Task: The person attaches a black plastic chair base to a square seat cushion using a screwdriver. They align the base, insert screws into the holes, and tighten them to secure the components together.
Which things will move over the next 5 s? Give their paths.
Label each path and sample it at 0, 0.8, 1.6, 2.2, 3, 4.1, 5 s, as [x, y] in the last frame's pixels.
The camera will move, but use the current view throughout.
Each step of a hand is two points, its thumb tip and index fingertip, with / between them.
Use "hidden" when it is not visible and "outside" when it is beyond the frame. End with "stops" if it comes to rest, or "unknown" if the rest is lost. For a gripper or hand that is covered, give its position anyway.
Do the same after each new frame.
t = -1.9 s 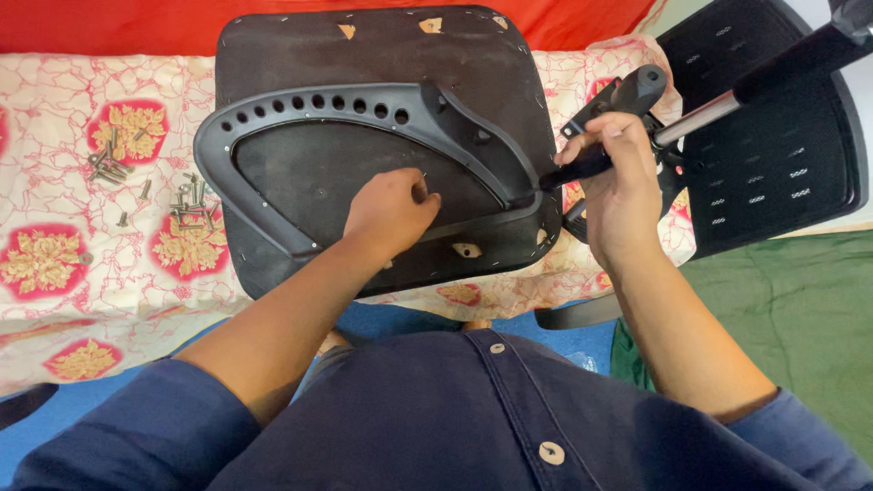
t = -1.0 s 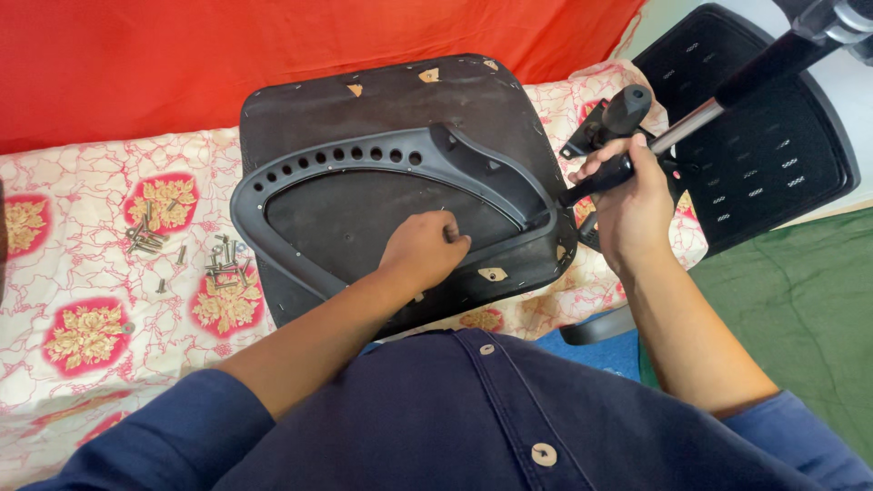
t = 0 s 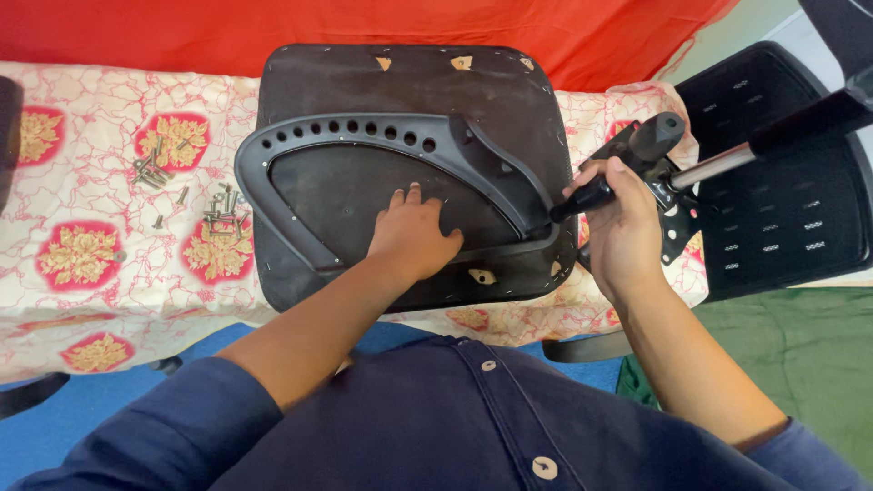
black-handled screwdriver: [578, 202] [585, 191] [593, 191] [596, 196] [605, 200] [595, 198] [595, 202]
left hand: [456, 236]/[433, 203] [457, 234]/[433, 202] [482, 234]/[464, 198] [476, 234]/[461, 199] stops
right hand: [619, 163]/[588, 182] [622, 155]/[608, 159] [620, 150]/[609, 151] [633, 152]/[616, 161] [667, 147]/[627, 166] [631, 150]/[614, 163] [642, 152]/[616, 175]

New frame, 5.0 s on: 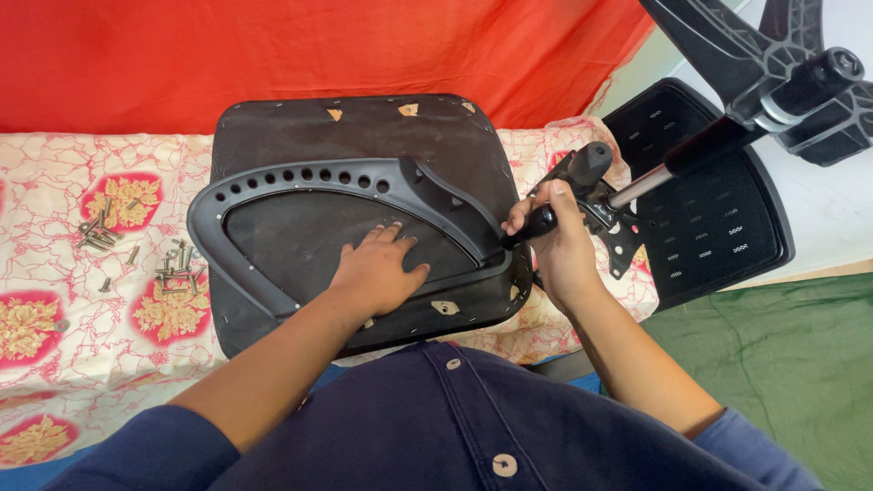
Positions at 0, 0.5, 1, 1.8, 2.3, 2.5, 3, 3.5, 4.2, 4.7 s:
right hand: [559, 185]/[541, 205] [551, 193]/[531, 213] [561, 190]/[545, 201] [559, 189]/[533, 222] [570, 184]/[541, 223] [568, 194]/[552, 209] [564, 193]/[532, 197] [561, 201]/[553, 208] [570, 200]/[547, 205] [537, 215]/[536, 194]

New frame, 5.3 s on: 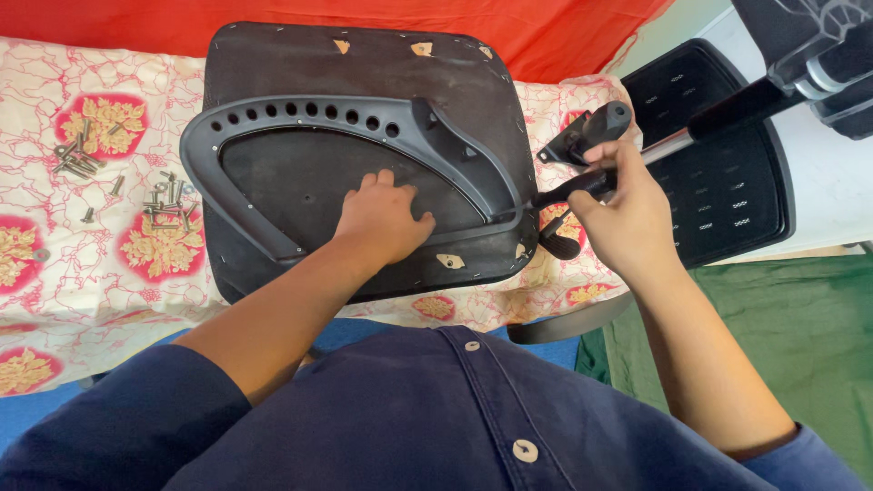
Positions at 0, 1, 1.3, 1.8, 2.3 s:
black-handled screwdriver: [566, 191] [554, 199] [555, 200] [548, 202] [536, 201]
left hand: [427, 221]/[408, 196] [425, 223]/[409, 199] [425, 223]/[406, 196] [421, 218]/[400, 205] [420, 219]/[397, 213]
right hand: [578, 196]/[595, 161] [552, 194]/[570, 176] [551, 208]/[564, 166] [549, 186]/[563, 173] [530, 214]/[544, 169]

